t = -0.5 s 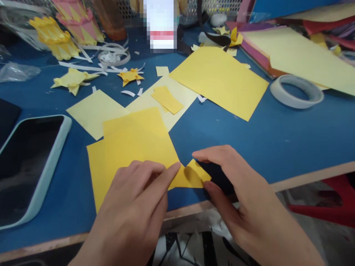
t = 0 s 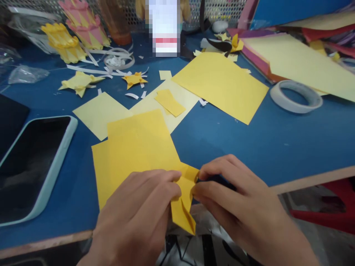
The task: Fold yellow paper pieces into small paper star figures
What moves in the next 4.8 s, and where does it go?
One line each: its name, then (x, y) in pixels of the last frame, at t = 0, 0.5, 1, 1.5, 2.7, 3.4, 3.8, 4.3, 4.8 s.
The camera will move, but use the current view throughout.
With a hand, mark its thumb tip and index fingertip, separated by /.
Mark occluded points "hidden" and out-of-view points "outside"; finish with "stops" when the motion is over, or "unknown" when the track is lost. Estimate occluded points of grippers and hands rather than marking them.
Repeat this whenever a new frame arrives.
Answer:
folded yellow paper star piece: (182, 194) (181, 196) (179, 190) (173, 180) (177, 180) (179, 178) (177, 179) (174, 180) (173, 181)
left hand: (160, 187)/(179, 194) (159, 205)/(171, 203) (165, 202)/(179, 201) (165, 179)/(163, 187) (166, 195)/(179, 185) (166, 205)/(177, 190) (173, 208)/(179, 187) (163, 217)/(179, 197) (150, 210)/(158, 194)
right hand: (199, 187)/(196, 197) (191, 208)/(186, 204) (191, 194)/(185, 203) (191, 177)/(194, 192) (187, 174)/(194, 189) (179, 178)/(192, 185) (198, 177)/(192, 192) (198, 181)/(187, 188) (186, 183)/(181, 182)

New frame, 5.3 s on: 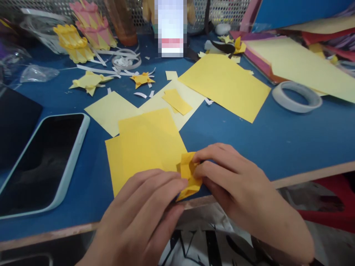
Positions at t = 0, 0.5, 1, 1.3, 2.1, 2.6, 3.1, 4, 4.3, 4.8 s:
folded yellow paper star piece: (189, 176) (195, 182) (197, 181) (197, 179) (198, 180) (193, 175) (193, 173) (193, 175) (195, 176) (199, 178)
left hand: (174, 198)/(186, 186) (195, 201)/(193, 193) (189, 201)/(205, 190) (188, 201)/(208, 193) (201, 198)/(197, 196) (188, 185)/(184, 193) (188, 184)/(191, 180) (172, 187)/(188, 178) (175, 183)/(190, 164) (180, 180)/(188, 162)
right hand: (207, 174)/(194, 183) (227, 191)/(203, 201) (227, 193)/(210, 203) (214, 191)/(211, 200) (212, 187)/(209, 193) (206, 175)/(207, 185) (204, 172)/(200, 177) (221, 173)/(199, 174) (219, 165)/(203, 172) (214, 180)/(208, 172)

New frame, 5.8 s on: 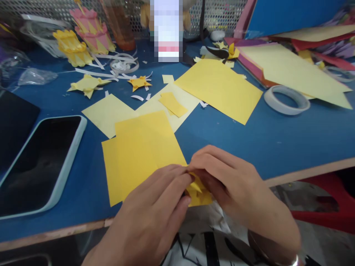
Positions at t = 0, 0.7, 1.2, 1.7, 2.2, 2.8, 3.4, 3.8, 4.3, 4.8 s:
folded yellow paper star piece: (196, 188) (197, 181) (197, 183) (195, 181) (193, 176) (193, 176) (193, 176) (193, 176) (192, 176) (196, 176)
left hand: (184, 195)/(195, 181) (192, 200)/(204, 194) (193, 204)/(199, 197) (189, 193)/(198, 193) (187, 188)/(191, 187) (184, 180)/(188, 177) (174, 178)/(186, 174) (184, 186)/(194, 187) (159, 195)/(185, 185) (190, 182)/(193, 171)
right hand: (202, 171)/(193, 179) (209, 188)/(206, 201) (210, 189)/(206, 199) (204, 188)/(199, 192) (204, 179)/(204, 186) (204, 172)/(207, 184) (218, 178)/(202, 172) (219, 174)/(202, 171) (207, 175)/(201, 176) (207, 174)/(200, 173)

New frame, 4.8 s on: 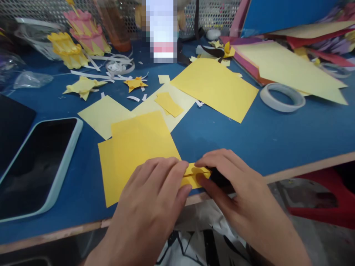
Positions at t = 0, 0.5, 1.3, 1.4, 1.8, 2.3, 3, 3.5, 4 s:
folded yellow paper star piece: (191, 175) (190, 177) (189, 197) (188, 198) (181, 189) (185, 198) (188, 193) (184, 194) (172, 186)
left hand: (186, 181)/(188, 170) (176, 184)/(193, 189) (177, 191)/(196, 183) (181, 191)/(196, 183) (177, 184)/(178, 158) (175, 189)/(181, 175) (185, 191)/(192, 187) (178, 189)/(185, 194) (163, 180)/(160, 174)
right hand: (203, 173)/(195, 172) (202, 179)/(196, 189) (197, 190)/(195, 200) (196, 187)/(195, 198) (194, 184)/(200, 179) (208, 190)/(178, 174) (197, 185)/(197, 196) (195, 183)/(196, 185) (188, 185)/(192, 181)

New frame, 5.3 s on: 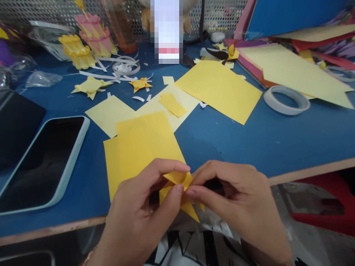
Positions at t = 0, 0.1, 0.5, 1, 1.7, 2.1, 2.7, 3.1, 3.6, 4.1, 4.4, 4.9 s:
folded yellow paper star piece: (182, 192) (182, 192) (181, 192) (192, 184) (193, 182) (194, 183) (194, 183) (194, 179) (194, 179) (196, 184) (198, 183) (194, 182)
left hand: (178, 181)/(190, 176) (179, 182)/(190, 178) (174, 181)/(181, 177) (165, 187)/(192, 188) (170, 181)/(183, 185) (172, 182)/(186, 187) (175, 182)/(176, 170) (172, 178)/(179, 172) (179, 182)/(193, 189) (185, 188)/(194, 195) (182, 186)/(191, 191) (179, 183)/(184, 169)
right hand: (182, 186)/(190, 197) (184, 185)/(191, 192) (193, 182)/(195, 186) (207, 174)/(194, 189) (194, 178)/(201, 182) (191, 184)/(208, 183) (193, 183)/(206, 178) (192, 178)/(209, 178) (187, 177)/(194, 173) (199, 167)/(190, 163) (203, 169)/(196, 169) (193, 185)/(189, 187)

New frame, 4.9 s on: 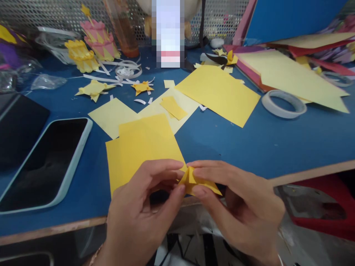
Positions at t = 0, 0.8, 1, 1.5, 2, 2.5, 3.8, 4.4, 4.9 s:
folded yellow paper star piece: (194, 183) (196, 186) (194, 186) (193, 187) (194, 190) (190, 194) (190, 185) (188, 185) (189, 189)
left hand: (179, 183)/(185, 170) (171, 191)/(183, 184) (171, 192)/(183, 183) (172, 188)/(182, 181) (176, 190)/(187, 182) (173, 185)/(180, 175) (174, 179)/(186, 171) (174, 180)/(185, 176) (178, 182)/(186, 177)
right hand: (193, 186)/(189, 187) (189, 189)/(187, 189) (185, 188)/(185, 188) (185, 186)/(186, 190) (188, 178)/(187, 188) (187, 178)/(185, 186) (194, 182)/(194, 167) (191, 178)/(192, 173) (194, 173)/(196, 182)

